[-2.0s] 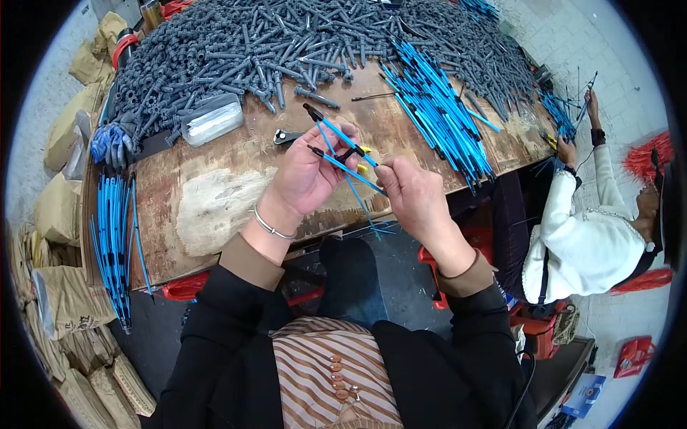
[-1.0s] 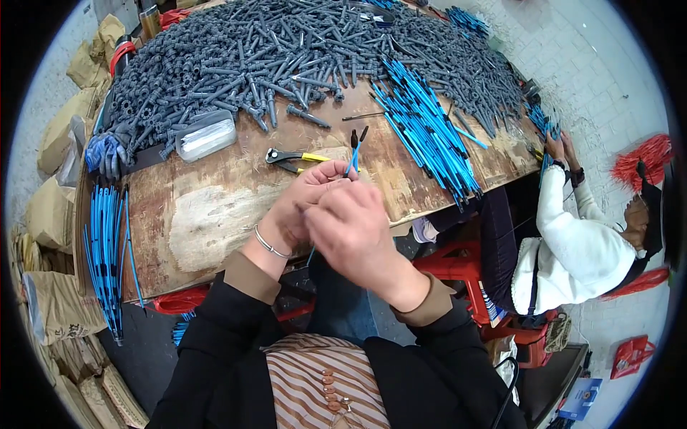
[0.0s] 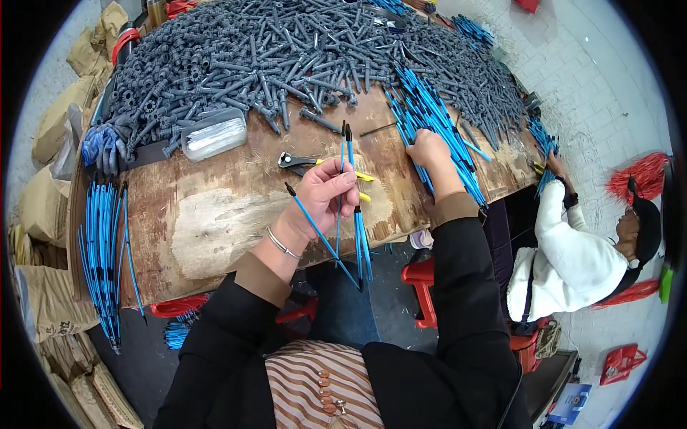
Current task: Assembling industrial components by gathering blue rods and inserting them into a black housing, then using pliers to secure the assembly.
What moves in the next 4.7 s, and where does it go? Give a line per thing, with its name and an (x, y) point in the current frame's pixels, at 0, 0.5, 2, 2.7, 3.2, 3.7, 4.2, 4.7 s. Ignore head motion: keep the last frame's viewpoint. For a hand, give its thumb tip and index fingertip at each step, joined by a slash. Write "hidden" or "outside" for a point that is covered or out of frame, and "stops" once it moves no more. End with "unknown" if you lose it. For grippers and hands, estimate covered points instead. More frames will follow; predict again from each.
bundle of blue rods with black tips: (353, 209) (353, 213) (356, 214) (349, 209) (349, 199) (350, 209) (359, 229) (361, 212)
hinged blue rod: hidden hidden (456, 59) (361, 195) (367, 199) (365, 209) hidden hidden
left hand: (349, 176)/(358, 166) (352, 175)/(360, 168) (350, 175)/(361, 173) (349, 174)/(354, 163) (352, 179)/(354, 163) (346, 173)/(348, 159) (367, 220)/(380, 216) (362, 193)/(367, 185)
right hand: (412, 148)/(420, 142) (415, 144)/(418, 144) (473, 80)/(472, 74) (374, 215)/(371, 197) (380, 215)/(379, 198) (370, 226)/(368, 215) (435, 155)/(442, 157) (469, 143)/(470, 144)

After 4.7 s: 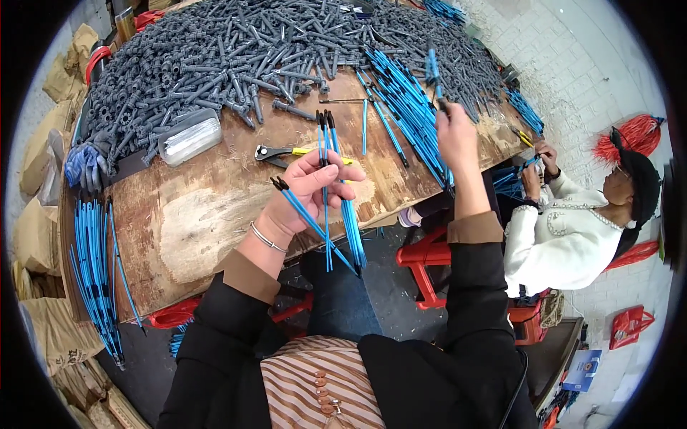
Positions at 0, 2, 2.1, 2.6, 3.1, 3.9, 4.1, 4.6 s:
bundle of blue rods with black tips: (337, 193) (320, 190) (317, 195) (341, 222) (261, 268) (263, 259) (264, 260) (269, 283)
hinged blue rod: (439, 94) (354, 175) (346, 176) (367, 214) hidden hidden hidden hidden
left hand: (336, 174)/(340, 166) (323, 159)/(326, 146) (319, 162)/(320, 144) (356, 219)/(357, 188) (266, 238)/(257, 229) (267, 231)/(262, 220) (258, 230)/(255, 219) (284, 283)/(285, 265)
right hand: (441, 114)/(443, 115) (375, 165)/(373, 156) (349, 171)/(349, 165) (374, 225)/(368, 219) (324, 292)/(320, 273) (305, 269)/(286, 223) (263, 318)/(238, 250) (293, 414)/(254, 399)

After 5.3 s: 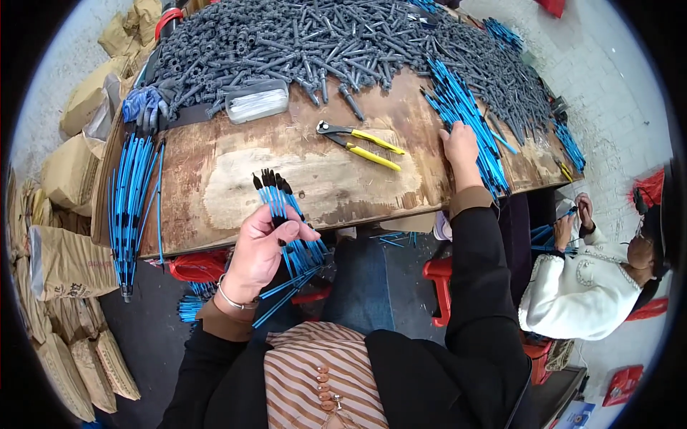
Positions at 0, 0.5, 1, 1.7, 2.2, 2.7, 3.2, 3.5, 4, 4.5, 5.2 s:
bundle of blue rods with black tips: (290, 227) (279, 229) (282, 225) (287, 219) (291, 225) (296, 232) (306, 225) (315, 233) (299, 233) (299, 265) (291, 251)
hinged blue rod: hidden hidden (433, 66) (312, 220) (323, 230) (320, 223) (319, 207) hidden hidden hidden hidden
right hand: (445, 131)/(454, 131) (460, 114)/(465, 117) (443, 64)/(445, 66) (352, 223)/(352, 220) (342, 231)/(338, 230) (336, 234)/(327, 234) (357, 221)/(360, 201) (314, 238)/(318, 223) (367, 237)/(370, 204) (479, 122)/(486, 127) (453, 97)/(455, 93)

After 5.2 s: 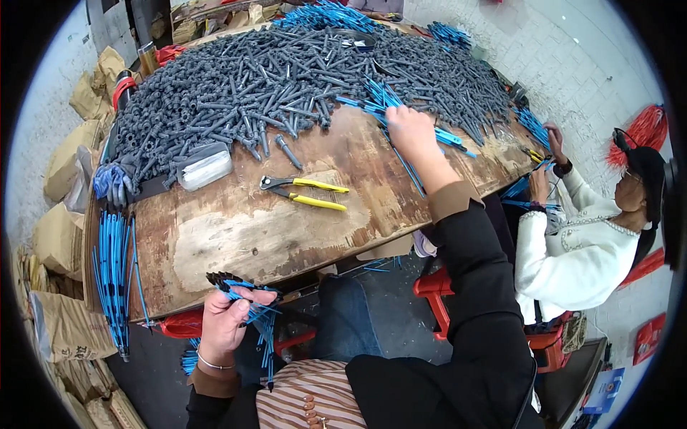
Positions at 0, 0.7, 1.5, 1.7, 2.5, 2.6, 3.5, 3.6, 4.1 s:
bundle of blue rods with black tips: (249, 306) (240, 292) (234, 298) (239, 293) (244, 304) (244, 310) (235, 301) (231, 297) (224, 306)
hinged blue rod: (392, 116) (342, 138) (262, 287) (263, 291) hidden hidden hidden hidden hidden
hinged blue rod: hidden hidden hidden hidden hidden hidden (401, 89) (367, 56) (249, 293)
left hand: (246, 302)/(250, 291) (232, 287)/(234, 273) (237, 283)/(234, 269) (241, 283)/(236, 269) (242, 297)/(242, 284) (238, 311)/(241, 298) (233, 299)/(229, 286) (228, 296)/(225, 280) (223, 300)/(220, 287)
right hand: (394, 120)/(396, 115) (332, 115)/(328, 125) (305, 298)/(295, 288) (310, 276)/(301, 266) (266, 365)/(250, 349) (307, 251)/(299, 231) (410, 99)/(410, 94) (388, 74)/(386, 67) (265, 294)/(263, 289)

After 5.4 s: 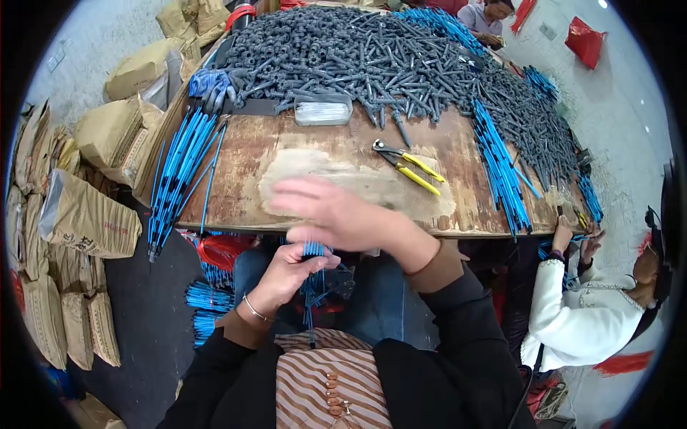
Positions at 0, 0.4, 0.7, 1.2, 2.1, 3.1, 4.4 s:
bundle of blue rods with black tips: (313, 268) (304, 253) (308, 253) (307, 241) (310, 270) (314, 229) hidden
thin metal wire: hidden hidden hidden (296, 89) hidden (347, 194) (345, 183)
left hand: (322, 261)/(329, 250) (306, 251)/(313, 242) (303, 246)/(308, 237) (301, 229)/(306, 220) (314, 233)/(316, 221) (325, 225)/(331, 214) unknown
right hand: (297, 227)/(279, 196) (320, 100)/(322, 103) (314, 103)/(316, 106) (314, 106)/(316, 107) (368, 247)/(363, 236) (361, 204)/(349, 195) (369, 190)/(353, 181)

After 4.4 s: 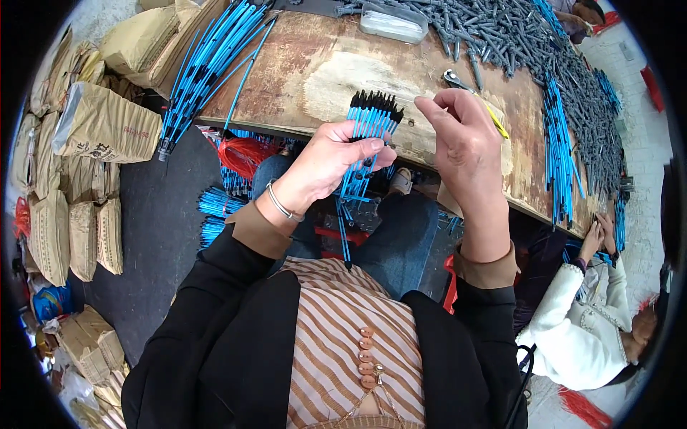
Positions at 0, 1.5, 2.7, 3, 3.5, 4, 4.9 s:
thin metal wire: (413, 102) (403, 97) (398, 98) (398, 97) (386, 93) (393, 92) (394, 94)
right hand: (439, 118)/(424, 102) (421, 116)/(411, 104) (421, 113)/(409, 99) (417, 121)/(407, 105) (421, 115)/(398, 98) (425, 118)/(402, 97) (409, 102)/(400, 92)

